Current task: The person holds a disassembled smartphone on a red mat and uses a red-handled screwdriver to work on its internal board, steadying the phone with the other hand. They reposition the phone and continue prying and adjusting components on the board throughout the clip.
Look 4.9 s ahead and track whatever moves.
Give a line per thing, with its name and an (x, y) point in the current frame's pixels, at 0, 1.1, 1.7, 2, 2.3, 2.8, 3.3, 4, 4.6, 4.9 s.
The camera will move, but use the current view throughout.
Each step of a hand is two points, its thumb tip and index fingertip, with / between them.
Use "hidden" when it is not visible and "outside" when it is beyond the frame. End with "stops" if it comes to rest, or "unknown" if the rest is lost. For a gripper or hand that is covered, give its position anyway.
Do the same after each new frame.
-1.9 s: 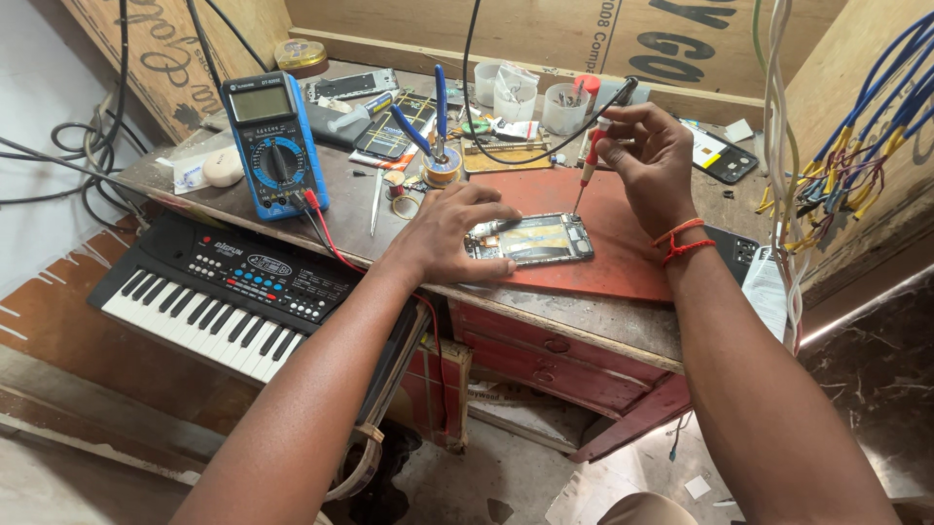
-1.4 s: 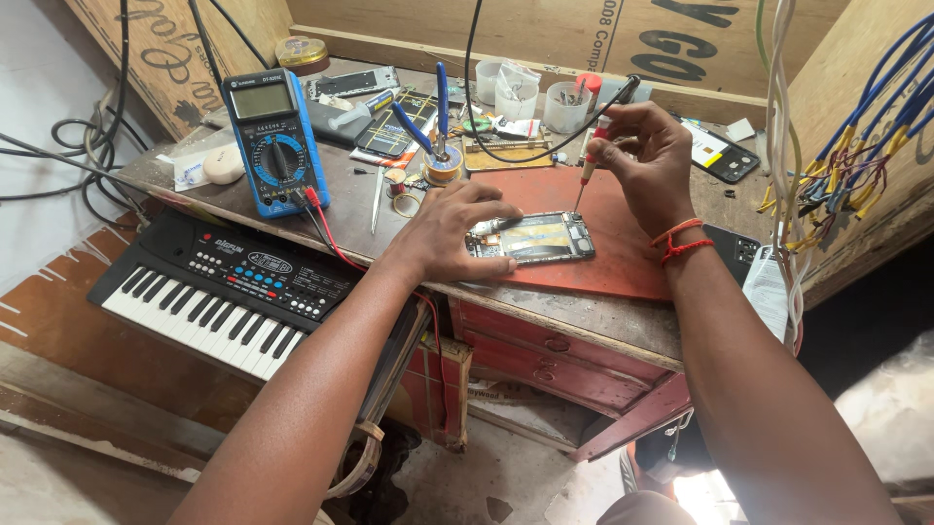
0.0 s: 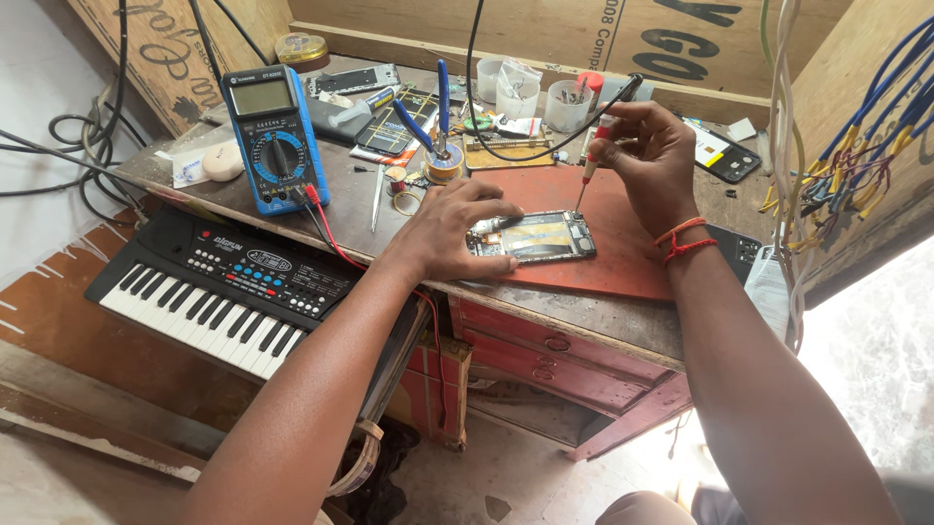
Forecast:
red-handled precision screwdriver: (595, 152) (601, 194) (600, 198) (598, 197) (602, 180) (629, 164) (626, 139) (614, 144) (706, 159) (686, 152)
right hand: (596, 145)/(606, 117) (586, 210)/(586, 202) (586, 211)/(584, 199) (585, 209)/(583, 201) (596, 190)/(594, 186) (616, 167)/(625, 163) (630, 130)/(621, 134) (617, 137)/(620, 106) (709, 115)/(726, 104) (690, 129)/(699, 113)

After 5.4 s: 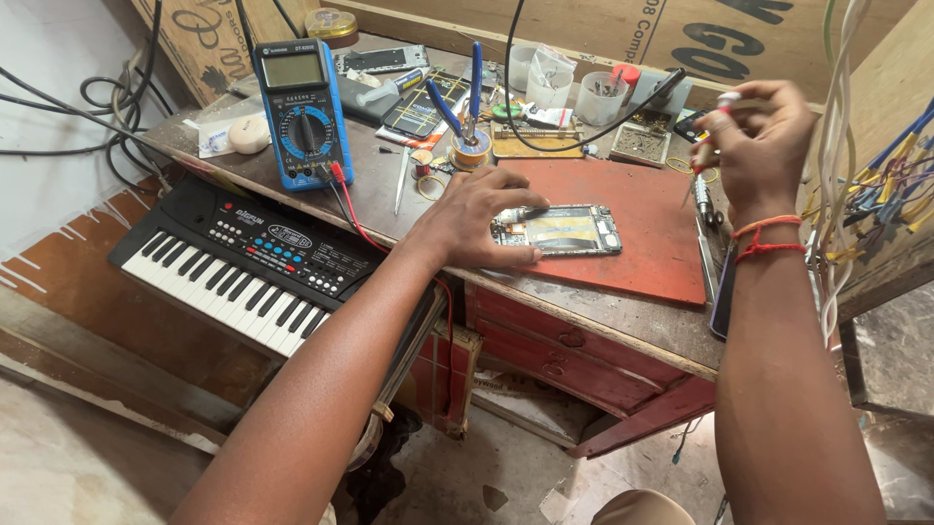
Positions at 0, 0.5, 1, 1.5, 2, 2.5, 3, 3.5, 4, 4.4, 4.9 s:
red-handled precision screwdriver: (705, 150) (638, 167) (622, 183) (619, 183) (633, 200) (629, 201) (627, 196) stops
right hand: (711, 111)/(731, 89) (642, 140)/(667, 111) (621, 165)/(637, 134) (617, 165)/(635, 132) (640, 189)/(661, 167) (638, 189)/(641, 171) (639, 181)/(637, 167) (642, 174)/(645, 162) (636, 185)/(650, 160) (642, 184)/(656, 163) (634, 178)/(647, 156)

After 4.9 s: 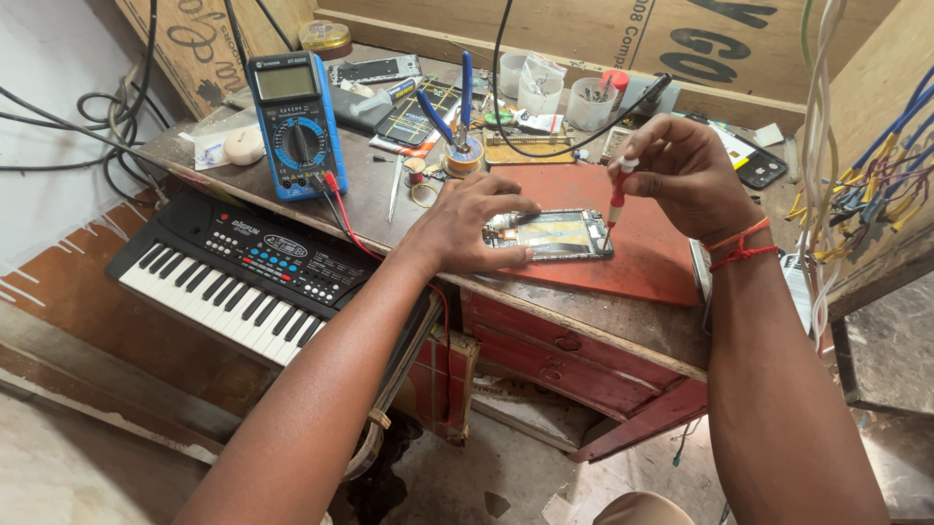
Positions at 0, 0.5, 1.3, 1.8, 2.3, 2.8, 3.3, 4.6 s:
red-handled precision screwdriver: (617, 195) (615, 193) (610, 188) (613, 189) (607, 189) (607, 188) (661, 159) (661, 165)
right hand: (626, 181)/(638, 160) (630, 182)/(635, 157) (618, 197)/(617, 156) (622, 190)/(621, 152) (614, 189)/(611, 148) (619, 183)/(610, 147) (633, 169)/(627, 143) (640, 177)/(639, 169)

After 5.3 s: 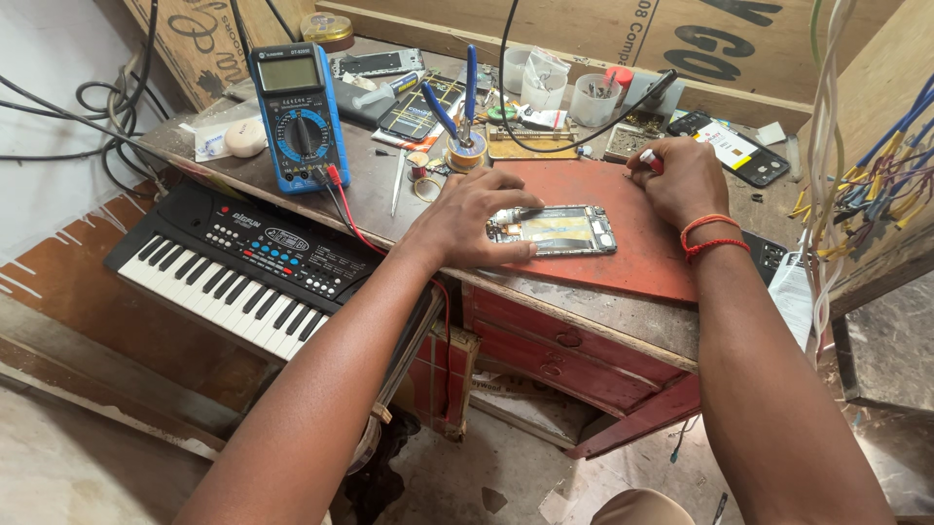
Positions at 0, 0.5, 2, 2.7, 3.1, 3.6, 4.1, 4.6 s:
red-handled precision screwdriver: (655, 165) (640, 165) (632, 162) (631, 168) (629, 166) (626, 168) stops
right hand: (635, 177)/(631, 165) (639, 150)/(627, 129) (632, 150)/(656, 114) (624, 157)/(658, 138) (628, 156)/(650, 132) (634, 154)/(654, 129) (629, 152)/(645, 129) (628, 151)/(638, 124)

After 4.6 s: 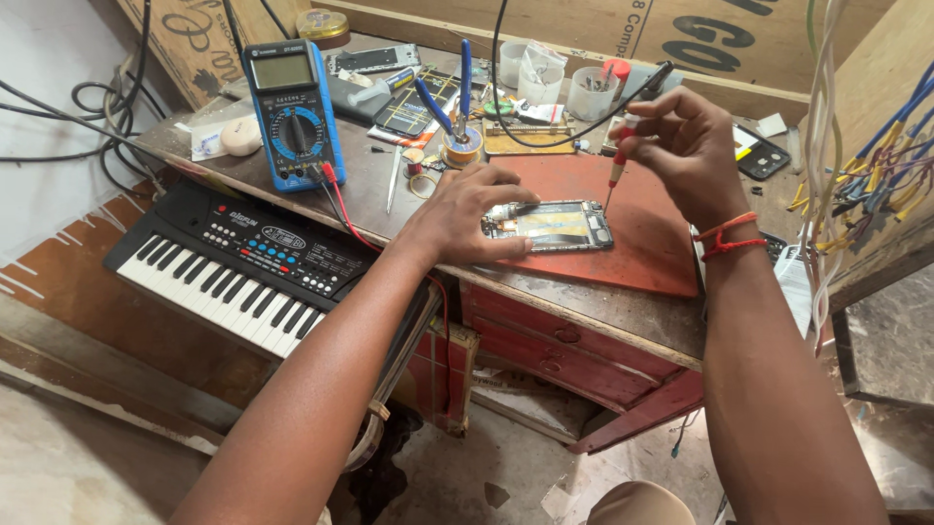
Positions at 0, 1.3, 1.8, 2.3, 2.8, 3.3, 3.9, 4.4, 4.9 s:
red-handled precision screwdriver: (619, 160) (618, 158) (620, 158) (619, 157) (622, 159) (620, 159) (652, 125) (640, 189) (629, 196)
right hand: (626, 145)/(636, 117) (612, 147)/(630, 122) (625, 139)/(638, 116) (631, 141)/(642, 121) (620, 143)/(642, 116) (626, 145)/(637, 116) (654, 124)/(652, 86) (610, 218)/(616, 212) (605, 216)/(612, 214)

